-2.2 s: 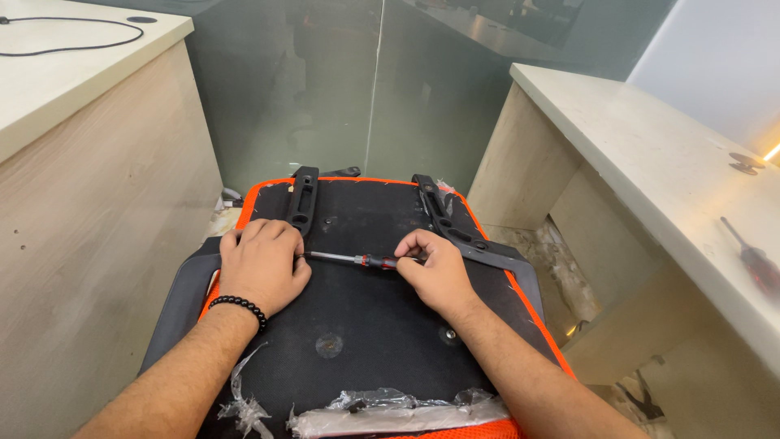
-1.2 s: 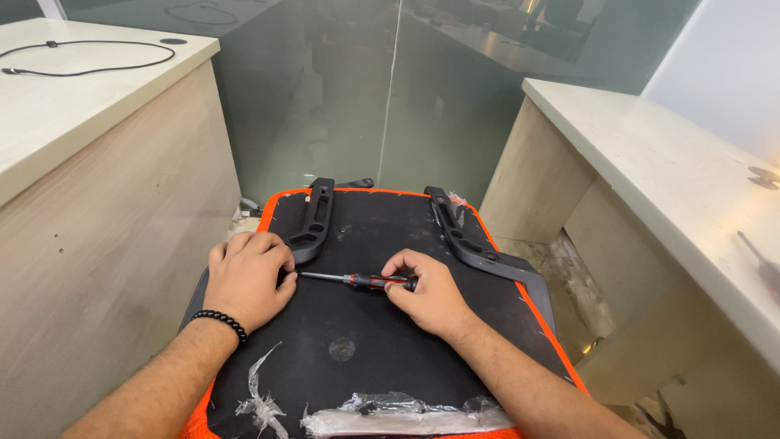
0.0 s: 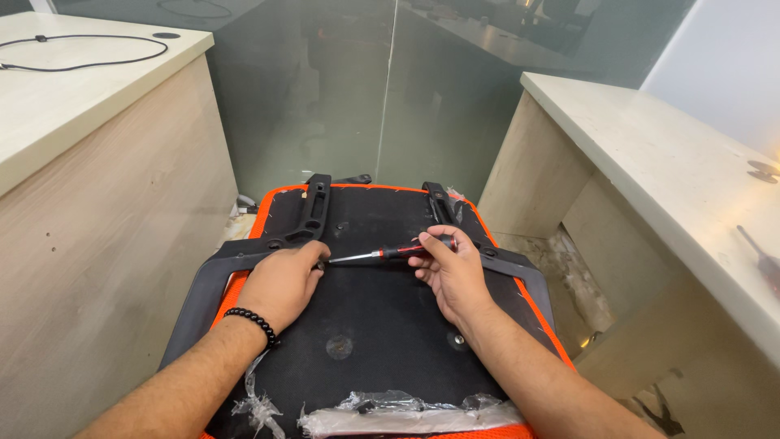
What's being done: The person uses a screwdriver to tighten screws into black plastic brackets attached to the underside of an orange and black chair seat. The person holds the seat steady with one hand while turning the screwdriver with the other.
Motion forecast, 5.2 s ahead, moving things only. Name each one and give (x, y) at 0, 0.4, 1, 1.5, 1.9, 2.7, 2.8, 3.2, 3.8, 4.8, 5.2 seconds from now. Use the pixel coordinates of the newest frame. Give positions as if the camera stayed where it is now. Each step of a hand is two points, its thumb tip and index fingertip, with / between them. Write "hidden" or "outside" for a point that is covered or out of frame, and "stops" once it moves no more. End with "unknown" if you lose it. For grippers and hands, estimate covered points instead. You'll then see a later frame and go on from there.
red and black screwdriver: (392, 252) (396, 252) (409, 245) (445, 236) (439, 232) (485, 228) (480, 230) (473, 230) (451, 243) (445, 219) (459, 208)
small metal screw: (324, 262) (325, 266) (336, 271) (374, 287) (364, 278) (363, 279) (363, 279) (360, 275) (281, 286) (325, 275) (374, 243)
left hand: (321, 270)/(322, 256) (321, 271)/(324, 259) (334, 279)/(335, 266) (374, 292)/(378, 275) (366, 287)/(365, 277) (365, 288)/(366, 280) (364, 288)/(366, 279) (362, 284)/(360, 275) (282, 297)/(288, 287) (323, 279)/(328, 272) (375, 247)/(375, 239)
right hand: (426, 234)/(429, 231) (430, 232)/(431, 231) (439, 218)/(439, 219) (479, 201)/(475, 195) (466, 215)/(467, 208) (490, 213)/(506, 201) (487, 213)/(502, 201) (485, 214)/(498, 203) (480, 217)/(481, 206) (455, 210)/(481, 188) (465, 202)/(491, 180)

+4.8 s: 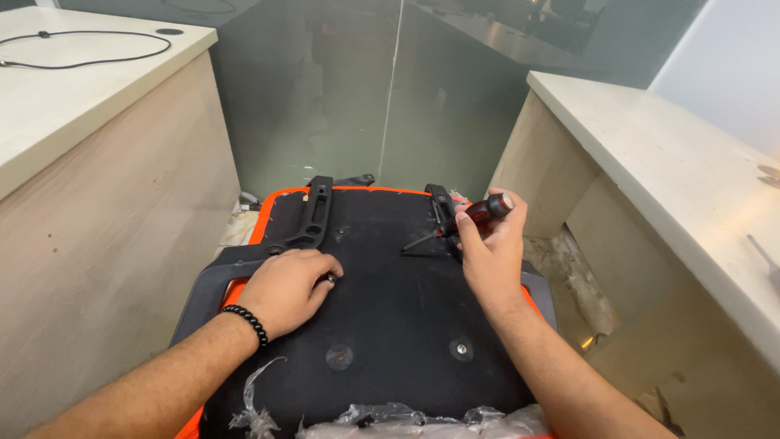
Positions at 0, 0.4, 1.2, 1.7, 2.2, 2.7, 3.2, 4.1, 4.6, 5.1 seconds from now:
red and black screwdriver: (453, 224) (468, 212) (473, 218) (476, 216) (483, 220) (487, 227) (483, 229) (483, 226) (483, 226) (486, 220)
small metal screw: (330, 278) (381, 246) (407, 230) (414, 228) (420, 227) (419, 231) (418, 234) stops
left hand: (328, 283)/(334, 276) (382, 251)/(381, 242) (408, 236)/(407, 228) (415, 233)/(416, 224) (420, 232)/(422, 223) (419, 236)/(421, 228) (415, 237)/(420, 231) (415, 240)/(417, 235) (412, 245)/(418, 239) (420, 242)/(418, 235)
right hand: (464, 215)/(491, 193) (474, 207)/(502, 185) (468, 219)/(505, 194) (474, 218)/(511, 194) (484, 222)/(521, 199) (489, 229)/(526, 210) (484, 230)/(520, 211) (486, 227)/(521, 208) (485, 226)/(521, 207) (490, 217)/(527, 199)

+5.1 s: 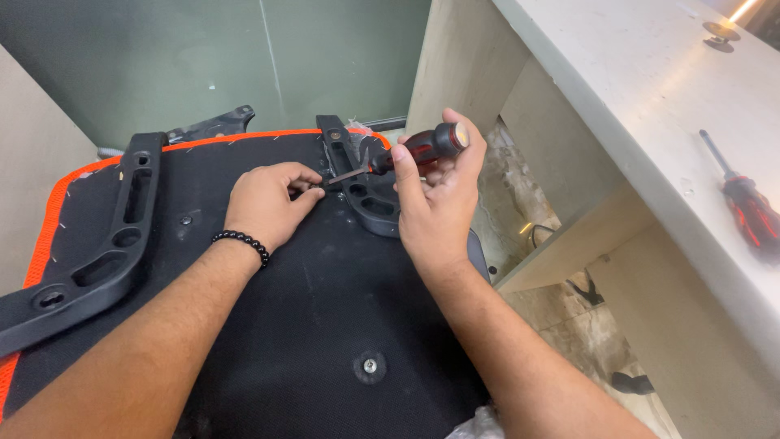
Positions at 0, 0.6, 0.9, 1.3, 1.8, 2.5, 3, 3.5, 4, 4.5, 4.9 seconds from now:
red and black screwdriver: (395, 157) (368, 125) (365, 121) (364, 117) (348, 114) (352, 105) (357, 116) (352, 111) (349, 113) (353, 117) (355, 117)
right hand: (400, 152)/(447, 115) (361, 113)/(400, 72) (355, 106)/(397, 75) (371, 106)/(392, 52) (330, 103)/(367, 61) (339, 101)/(373, 62) (348, 96)/(389, 66) (340, 90)/(373, 34) (340, 100)/(371, 55) (342, 102)/(382, 60) (343, 104)/(383, 60)

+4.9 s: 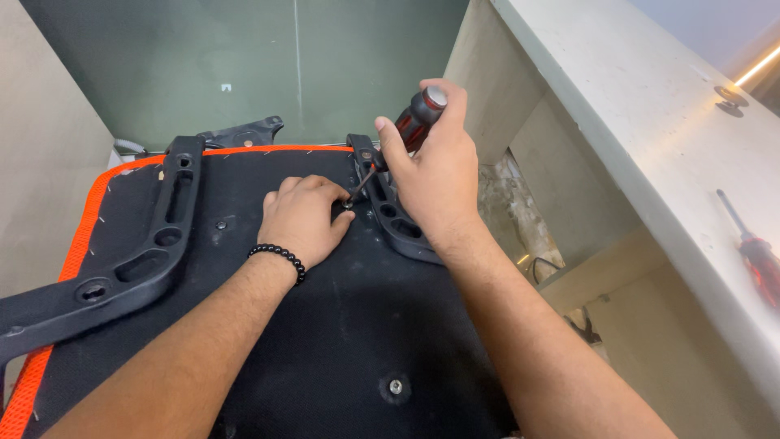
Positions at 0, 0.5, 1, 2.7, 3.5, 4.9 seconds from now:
right hand: (388, 128)/(431, 91) (397, 122)/(442, 93) (405, 117)/(435, 76) (413, 140)/(446, 99) (403, 137)/(437, 87) (394, 141)/(436, 104)

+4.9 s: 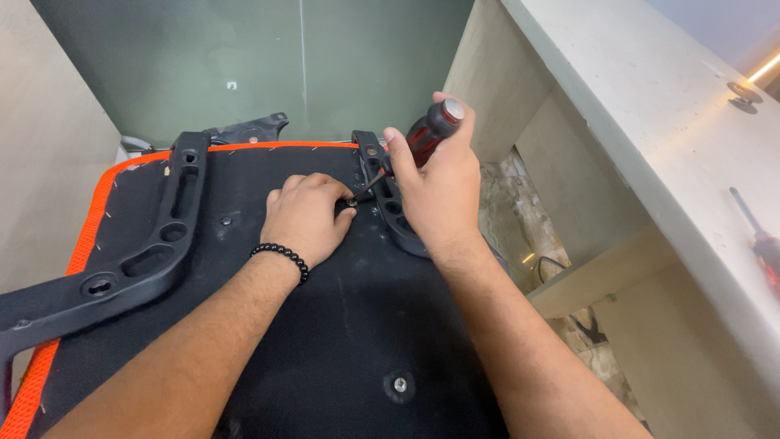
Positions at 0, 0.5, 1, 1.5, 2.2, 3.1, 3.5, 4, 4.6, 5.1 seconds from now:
right hand: (400, 138)/(443, 100) (397, 139)/(438, 111) (405, 143)/(440, 107) (402, 149)/(434, 104) (400, 145)/(434, 114) (398, 147)/(426, 107) (400, 149)/(430, 105) (411, 160)/(440, 117) (411, 161)/(448, 129) (411, 159)/(445, 125)

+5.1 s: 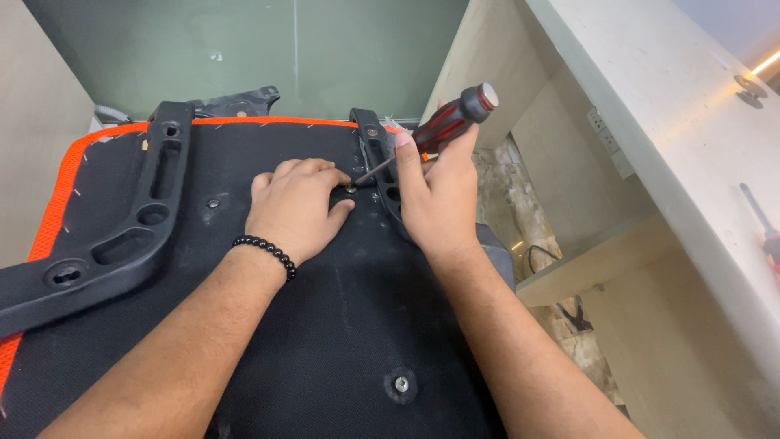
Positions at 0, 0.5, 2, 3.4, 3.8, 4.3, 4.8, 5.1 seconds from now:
red and black screwdriver: (423, 138) (419, 133) (405, 119) (414, 129) stops
right hand: (411, 142)/(448, 107) (411, 137)/(438, 97) (378, 133)/(407, 101) (399, 138)/(423, 96) (400, 138)/(423, 95) (398, 143)/(427, 96) (392, 139)/(427, 101) (399, 139)/(427, 98)

